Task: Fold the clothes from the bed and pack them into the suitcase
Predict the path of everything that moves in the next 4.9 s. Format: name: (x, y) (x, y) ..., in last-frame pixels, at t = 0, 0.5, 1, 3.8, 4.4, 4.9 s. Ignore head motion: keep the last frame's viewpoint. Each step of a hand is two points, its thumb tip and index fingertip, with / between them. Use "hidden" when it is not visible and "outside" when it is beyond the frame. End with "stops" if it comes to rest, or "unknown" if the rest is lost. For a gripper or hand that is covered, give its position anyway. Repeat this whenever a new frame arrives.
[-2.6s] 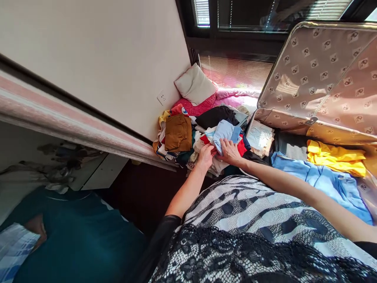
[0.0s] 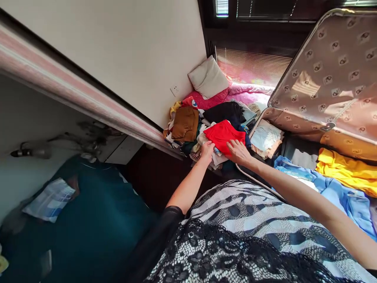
red garment: (224, 135) (224, 137) (226, 137) (304, 149) stops
cream white garment: (217, 157) (217, 157) (217, 157) (217, 157) (219, 139) (215, 141)
right hand: (227, 155)/(226, 144) (229, 145)/(226, 142) (229, 147)/(226, 140) (285, 147)/(289, 147) (241, 146)/(239, 140) (221, 140)/(224, 138)

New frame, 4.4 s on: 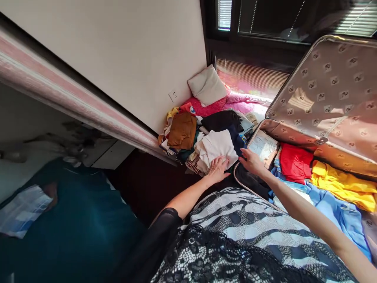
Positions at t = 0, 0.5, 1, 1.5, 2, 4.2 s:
cream white garment: (217, 148) (213, 150) (251, 140) (276, 160) (254, 174) (255, 176)
navy blue garment: (238, 143) (238, 143) (238, 143) (238, 143) (238, 143) (265, 154)
left hand: (228, 174)/(229, 162) (209, 171)/(210, 168) (206, 164)/(207, 163) (215, 162)/(215, 161) (210, 166)/(211, 165) (249, 162)/(242, 145)
right hand: (240, 157)/(238, 150) (219, 150)/(222, 148) (259, 145)/(261, 130) (284, 166)/(285, 159) (259, 182)/(266, 175) unknown

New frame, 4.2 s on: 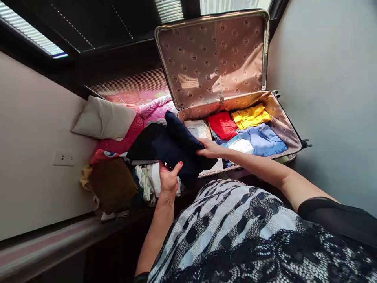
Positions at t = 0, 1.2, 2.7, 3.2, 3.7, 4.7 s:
navy blue garment: (181, 148) (259, 139) (265, 138) stops
black trousers: (144, 142) (144, 142) (144, 142) (149, 141) (148, 139) (228, 150)

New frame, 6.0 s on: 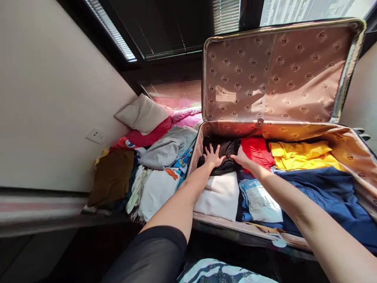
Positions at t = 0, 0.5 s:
black trousers: (221, 155) (219, 176)
left hand: (227, 157)/(220, 145) (238, 227)/(244, 214)
right hand: (230, 155)/(234, 142) (255, 201)/(256, 188)

